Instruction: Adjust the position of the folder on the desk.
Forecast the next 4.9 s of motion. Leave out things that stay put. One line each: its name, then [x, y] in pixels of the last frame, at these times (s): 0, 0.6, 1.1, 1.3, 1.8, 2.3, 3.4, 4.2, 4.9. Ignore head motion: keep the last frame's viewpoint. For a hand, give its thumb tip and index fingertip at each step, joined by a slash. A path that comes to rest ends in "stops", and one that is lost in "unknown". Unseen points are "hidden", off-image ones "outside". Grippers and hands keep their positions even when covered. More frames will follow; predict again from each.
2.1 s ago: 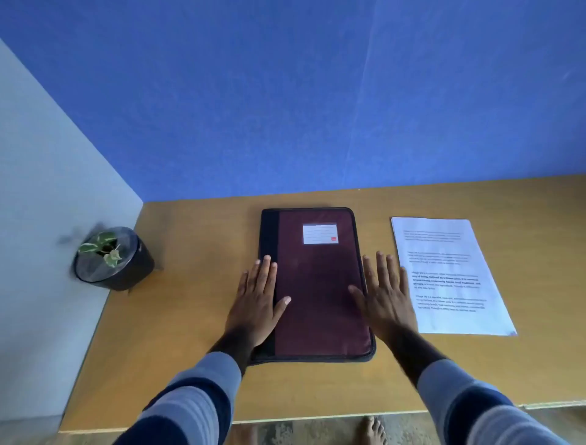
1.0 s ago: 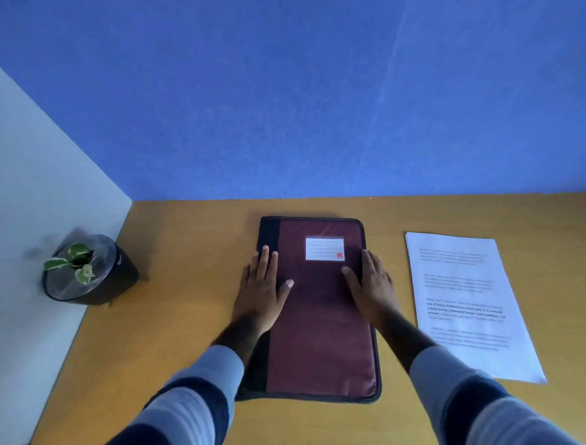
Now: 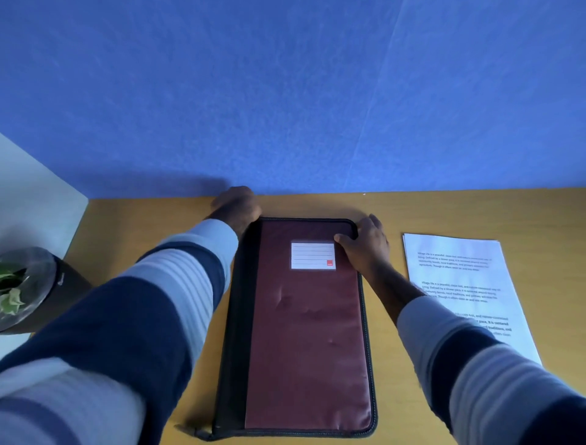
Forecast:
left hand: [250, 211]/[243, 214] [260, 216]/[245, 211] [255, 214]/[253, 218] [269, 215]/[263, 218] [332, 210]/[336, 211] [338, 221]/[337, 221] [338, 217]/[345, 224] [373, 354]/[334, 305] [370, 346]/[342, 305]
right hand: [336, 236]/[354, 228] [338, 235]/[356, 226] [340, 233]/[358, 224] [339, 235]/[356, 227] [340, 237]/[354, 225] [376, 233]/[367, 212] [374, 268]/[367, 271] [377, 273]/[368, 269] [381, 321]/[374, 316]

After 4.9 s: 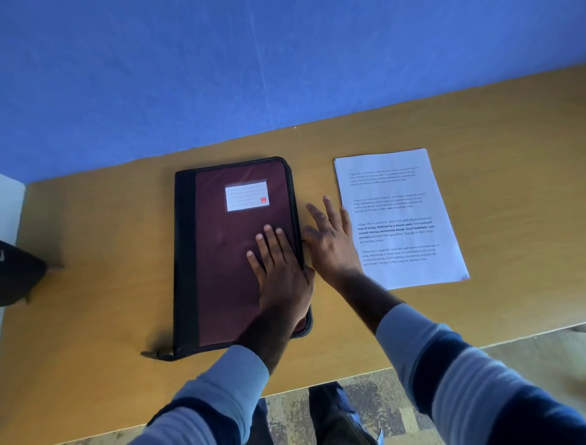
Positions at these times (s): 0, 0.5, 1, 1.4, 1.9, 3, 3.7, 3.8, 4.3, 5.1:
maroon zip folder: [238, 253] [238, 250] [237, 253] [236, 254] [236, 257] [232, 257] [233, 257] [233, 257] [230, 262] [231, 264]
left hand: [304, 262]/[276, 232] [309, 316]/[265, 262] [295, 338]/[256, 282] [295, 336]/[256, 281] [238, 347]/[194, 302] [261, 357]/[246, 352] [264, 347]/[254, 348] [258, 352]/[250, 354] [175, 372]/[168, 378] [190, 348]/[156, 319]
right hand: [316, 240]/[309, 237] [319, 261]/[314, 261] [321, 275]/[314, 273] [325, 334]/[317, 327] [303, 352]/[295, 349] [292, 331]/[288, 294] [295, 331]/[287, 300] [295, 333]/[287, 299] [294, 335]/[286, 301] [283, 323]/[298, 287]

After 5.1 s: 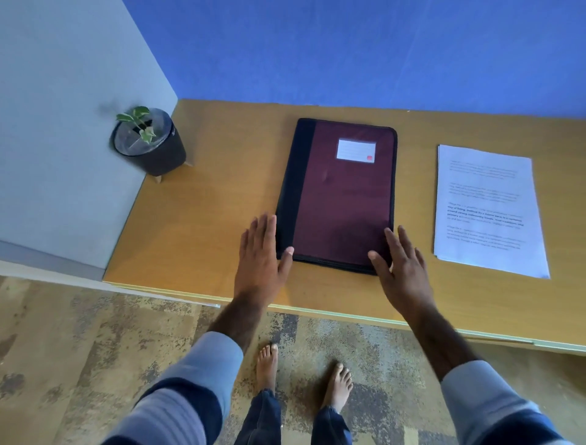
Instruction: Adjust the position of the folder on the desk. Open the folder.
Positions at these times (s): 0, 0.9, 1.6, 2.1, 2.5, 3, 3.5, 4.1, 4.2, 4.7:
maroon zip folder: [339, 193] [364, 192] [294, 184] [297, 194] [305, 202] [300, 204] stops
left hand: [290, 245]/[270, 214] [334, 238]/[309, 216] [196, 102]/[237, 124] [190, 169]/[190, 154] [193, 197]/[191, 181] [256, 203]/[248, 180] [321, 223]/[304, 196] [331, 234]/[325, 203] [335, 237]/[326, 208] [340, 237]/[328, 208]
right hand: [372, 252]/[388, 232] [423, 234]/[430, 217] [204, 204]/[216, 171] [347, 228]/[370, 211] [362, 240]/[388, 224] [358, 241]/[386, 221] [364, 236]/[398, 220] [367, 247]/[400, 228] [366, 252]/[400, 232] [382, 260]/[396, 247]

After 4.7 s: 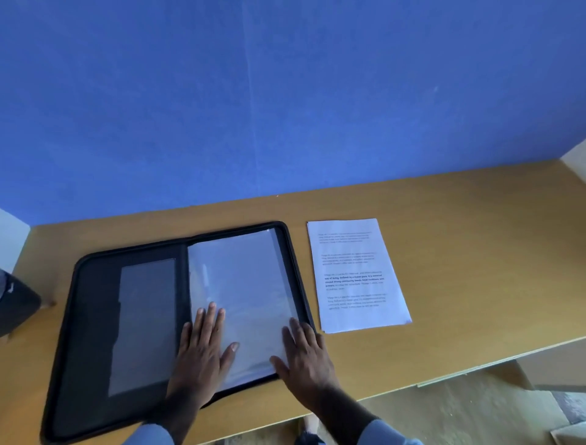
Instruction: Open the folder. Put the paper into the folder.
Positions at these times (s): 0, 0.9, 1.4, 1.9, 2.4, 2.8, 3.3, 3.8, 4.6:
stack of printed paper: [355, 273] [355, 273] [359, 271] [361, 269] [384, 227] [399, 223] [396, 231] [401, 233] [395, 237]
left hand: [233, 344]/[218, 314] [333, 306]/[326, 269] [332, 307]/[325, 269] [334, 307]/[326, 269] [356, 223]/[354, 225] [374, 230]/[375, 218] [372, 235]/[370, 222] [379, 224]/[377, 216] [372, 232]/[374, 221]
right hand: [274, 359]/[288, 335] [369, 247]/[372, 219] [363, 233]/[371, 220] [384, 265]/[380, 263] [411, 243]/[403, 234] [411, 240]/[406, 231] [412, 248]/[408, 239] [420, 250]/[414, 239] [420, 258]/[413, 253]

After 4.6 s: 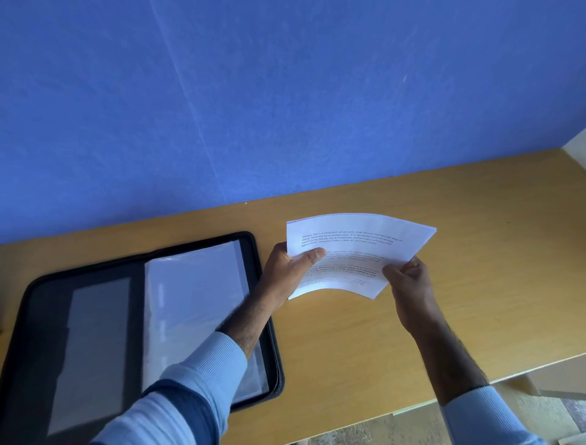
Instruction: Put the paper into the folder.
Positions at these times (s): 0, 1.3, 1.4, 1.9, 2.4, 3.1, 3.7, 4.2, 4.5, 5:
stack of printed paper: [350, 254] [254, 240] [218, 236] [171, 187] [134, 173] [103, 186] [108, 176] [114, 198] [122, 204] [131, 210]
left hand: [325, 249]/[327, 235] [223, 228]/[224, 214] [189, 223]/[195, 214] [168, 264]/[169, 249] [165, 264]/[166, 265] [178, 258]/[184, 258] [178, 269]/[183, 263] [181, 263]/[187, 260] [191, 261]/[195, 264] [201, 248]/[207, 251]
right hand: [385, 275]/[378, 269] [309, 261]/[303, 261] [284, 253]/[280, 256] [244, 201]/[243, 203] [217, 179]/[219, 184] [182, 177]/[183, 180] [188, 167]/[190, 168] [186, 195]/[188, 197] [192, 201]/[195, 204] [196, 207]/[197, 211]

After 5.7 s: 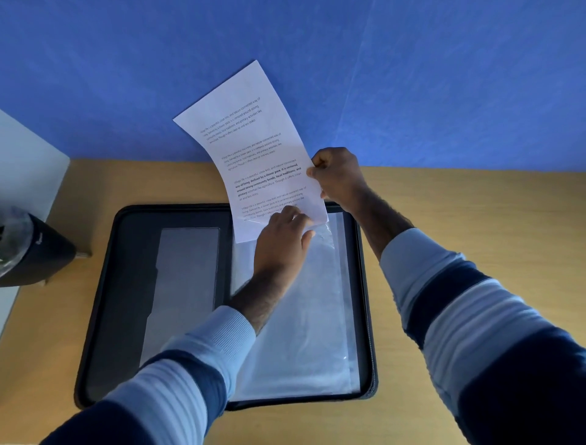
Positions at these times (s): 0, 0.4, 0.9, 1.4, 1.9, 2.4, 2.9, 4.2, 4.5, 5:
stack of printed paper: [259, 158] [257, 156] [260, 161] [270, 176] [281, 191] [287, 218] [285, 224] [288, 275] [287, 290] [289, 301]
left hand: [307, 233]/[304, 226] [311, 233]/[315, 228] [317, 218]/[322, 211] [320, 199]/[323, 206] [293, 217]/[303, 219] [295, 211]/[305, 216] [260, 210]/[268, 217] [267, 215]/[271, 219] [282, 218]/[282, 222] [285, 222]/[285, 218]
right hand: [315, 170]/[315, 174] [313, 167]/[314, 173] [315, 170]/[317, 175] [327, 196]/[331, 196] [319, 181]/[326, 188] [330, 206]/[331, 209] [324, 164]/[313, 157] [326, 217]/[322, 217] [328, 214]/[323, 219] [328, 208]/[322, 216]

